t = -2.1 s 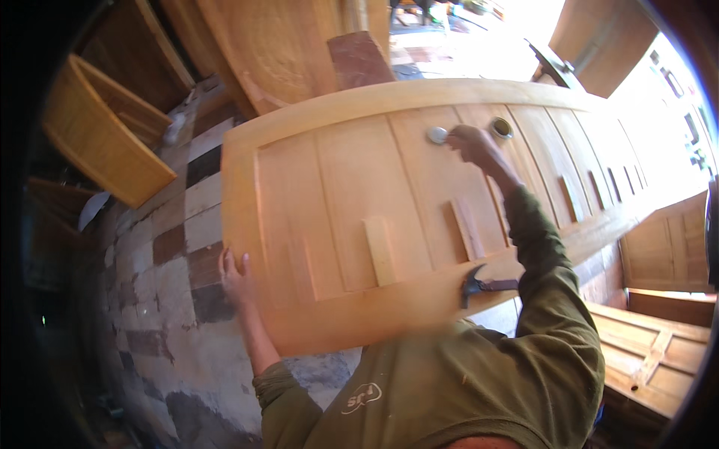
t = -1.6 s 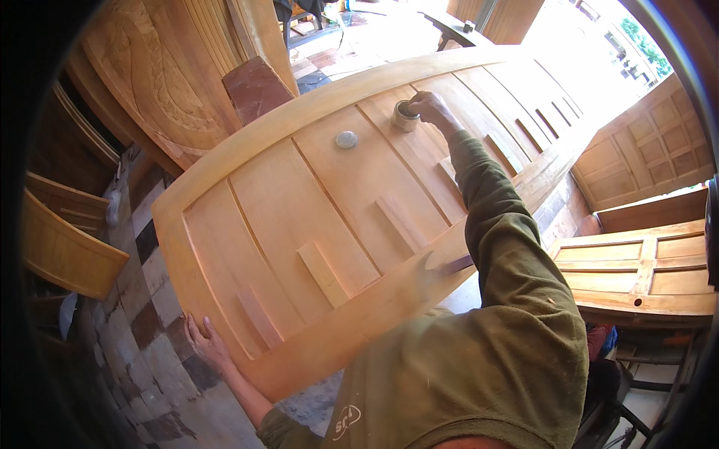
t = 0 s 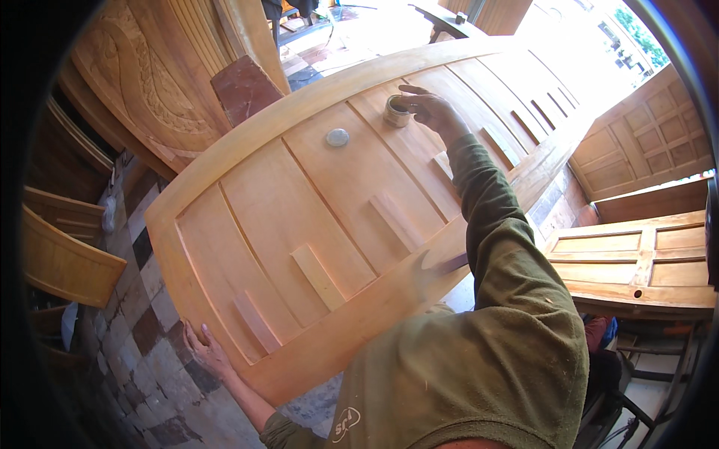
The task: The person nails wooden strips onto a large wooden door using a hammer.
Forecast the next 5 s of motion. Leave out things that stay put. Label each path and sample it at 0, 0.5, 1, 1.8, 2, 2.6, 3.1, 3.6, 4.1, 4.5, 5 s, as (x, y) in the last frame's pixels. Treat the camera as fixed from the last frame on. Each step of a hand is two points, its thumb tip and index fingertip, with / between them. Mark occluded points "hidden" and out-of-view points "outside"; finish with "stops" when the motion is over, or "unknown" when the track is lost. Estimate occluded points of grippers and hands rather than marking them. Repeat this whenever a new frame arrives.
claw hammer: (440, 266) (440, 266) (440, 266) (444, 263) (447, 263) (428, 295) (388, 324) (316, 335) (278, 323) (278, 335) (309, 318)
small thin nail: hidden hidden hidden (244, 332) (251, 322) (260, 325) (261, 326) (263, 327) (265, 326) (266, 328) hidden
left hand: (201, 327)/(186, 323) (201, 327)/(184, 324) (258, 315)/(250, 306) (245, 336)/(243, 334) (252, 326)/(250, 323) (261, 327)/(256, 324) (262, 327)/(257, 325) (263, 328)/(259, 325) (264, 328)/(260, 325) (263, 329)/(259, 327) (244, 309)/(239, 299)
right hand: (402, 98)/(397, 93) (388, 112)/(385, 116) (326, 242)/(314, 243) (451, 261)/(454, 243) (453, 270)/(455, 250) (427, 309)/(419, 308) (368, 349)/(375, 329) (305, 362)/(309, 340) (272, 352)/(279, 337) (271, 358)/(276, 344) (304, 346)/(310, 329)

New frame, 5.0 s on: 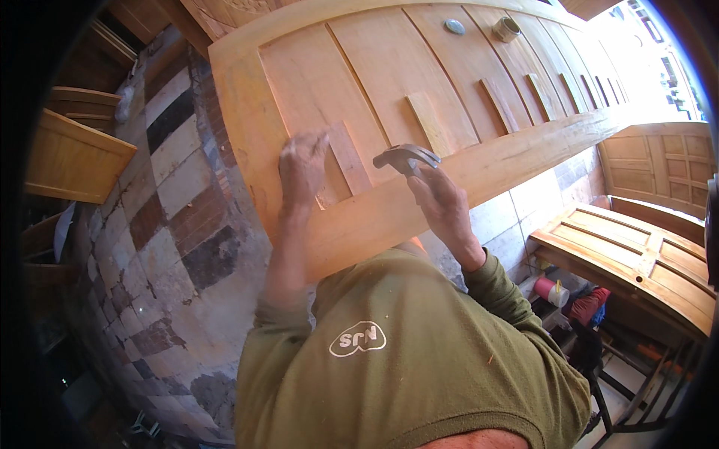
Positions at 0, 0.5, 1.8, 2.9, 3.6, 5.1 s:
claw hammer: (410, 163) (383, 162) (386, 166) (369, 170) (405, 182) (477, 299)
left hand: (331, 143)/(327, 132) (341, 142)/(337, 110) (338, 140)/(339, 110) (345, 144)/(339, 112) (338, 142)/(333, 113) (342, 67)/(321, 74)
right hand: (409, 185)/(417, 171) (387, 186)/(394, 164) (377, 181)/(378, 157) (378, 187)/(381, 167) (411, 197)/(414, 191) (465, 302)/(464, 310)

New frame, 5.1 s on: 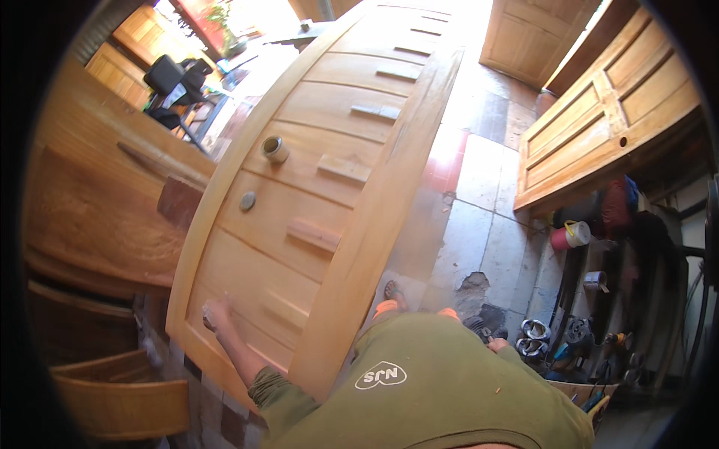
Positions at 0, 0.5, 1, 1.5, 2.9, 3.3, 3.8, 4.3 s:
claw hammer: (485, 336) (479, 336) (475, 340) (478, 334) (453, 389) (423, 410) (383, 434) (387, 436)
small tin can: (275, 149) (275, 149) (275, 149) (271, 156) (485, 264) (539, 418) (524, 439) (526, 440)
round metal lid: (247, 201) (247, 204) (240, 212) (262, 149) (503, 267) (522, 342) (529, 405) (529, 442)
left hand: (228, 294)/(224, 306) (243, 203)/(235, 195) (246, 211)/(232, 205) (265, 153)/(262, 144) (508, 270)/(521, 248) (527, 425)/(541, 427) (510, 448)/outside (550, 431)/(551, 432)
right hand: (482, 341)/(490, 345) (469, 340)/(479, 341) (469, 350)/(478, 349) (468, 342)/(478, 341) (443, 395)/(449, 397) (427, 423)/(432, 424) (389, 427)/(381, 426) (393, 429)/(382, 427)

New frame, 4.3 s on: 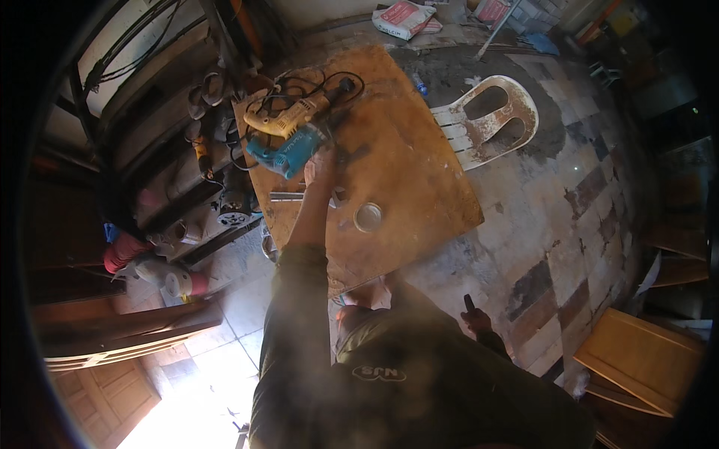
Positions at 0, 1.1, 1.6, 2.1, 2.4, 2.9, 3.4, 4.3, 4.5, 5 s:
claw hammer: (471, 308) (434, 263) (340, 328) (177, 419) (172, 409) (209, 394) (288, 362) (348, 350) (377, 328) (493, 408)
left hand: (336, 160)/(336, 155) (304, 317)/(299, 314) (377, 379)/(373, 374) (390, 402)/(376, 405) (394, 437)/(388, 440) (445, 425)/(440, 414) (439, 419)/(439, 409) (532, 345)/(531, 340) (556, 338)/(556, 335) outside/(498, 445)
right hand: (460, 314)/(465, 318) (438, 271)/(439, 263) (346, 341)/(345, 333) (166, 426)/(179, 423) (162, 418)/(180, 420) (203, 403)/(213, 397) (272, 369)/(290, 372) (330, 366)/(346, 360) (360, 344)/(371, 338) (494, 412)/(488, 410)

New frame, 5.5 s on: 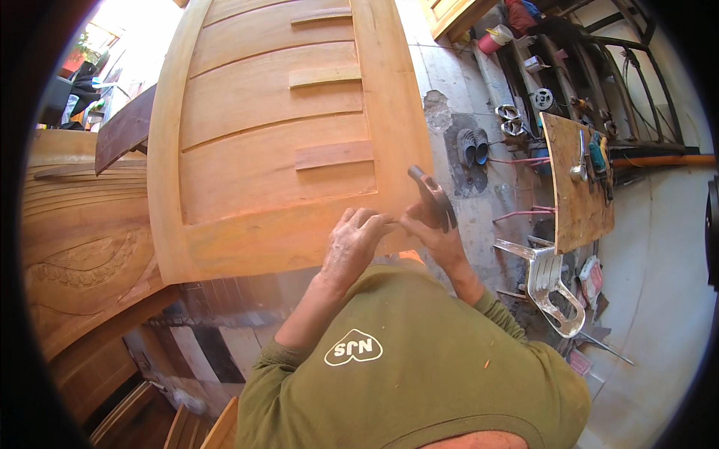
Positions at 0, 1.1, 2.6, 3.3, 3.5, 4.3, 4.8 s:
claw hammer: (433, 202) (436, 204) (363, 130) (362, 104) (368, 100) (358, 133) (369, 111)
long metal nail punch: (393, 222) (340, 160) stops
left hand: (384, 224)/(384, 217) (335, 174)/(331, 178) (343, 177)/(342, 184) stops
right hand: (406, 219)/(410, 205) (409, 212)/(412, 208) (376, 144)/(373, 131) (376, 126)/(366, 106) (382, 121)/(372, 103) (373, 147)/(371, 136) (382, 129)/(375, 115)

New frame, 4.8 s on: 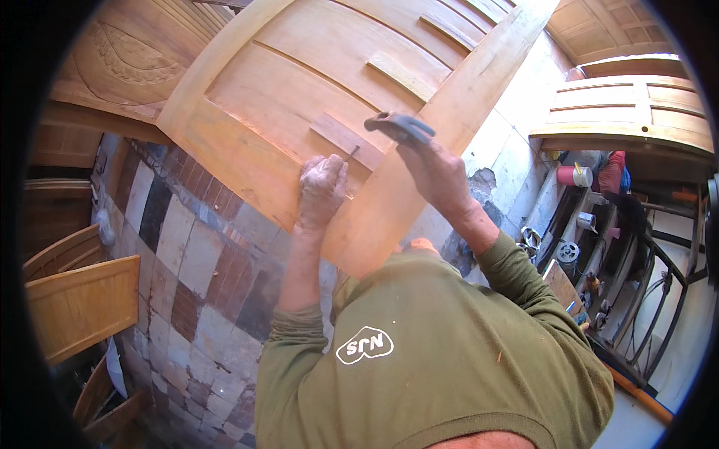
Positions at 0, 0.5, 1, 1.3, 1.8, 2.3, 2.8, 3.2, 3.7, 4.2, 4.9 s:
claw hammer: (404, 131) (488, 185) (507, 157) (501, 139) (473, 86) (431, 72) (443, 58) (508, 72) (525, 92) (529, 88) (471, 19)
long metal nail punch: (352, 154) (319, 140) (400, 100) (402, 91) (395, 94) (400, 93) (402, 94) (364, 87) (444, 41) stops
left hand: (345, 165)/(340, 170) (317, 152)/(314, 155) (397, 113)/(392, 115) (396, 99)/(390, 103) (390, 103)/(385, 106) (395, 103)/(391, 106) (397, 104)/(392, 108) (367, 96)/(362, 102) (442, 49)/(436, 51) stops
right hand: (401, 154)/(406, 138) (487, 197)/(481, 189) (506, 177)/(511, 157) (498, 156)/(502, 136) (480, 106)/(477, 85) (440, 91)/(436, 77) (451, 78)/(448, 65) (514, 88)/(509, 71) (526, 105)/(522, 93) (530, 97)/(526, 89) (478, 36)/(478, 34)

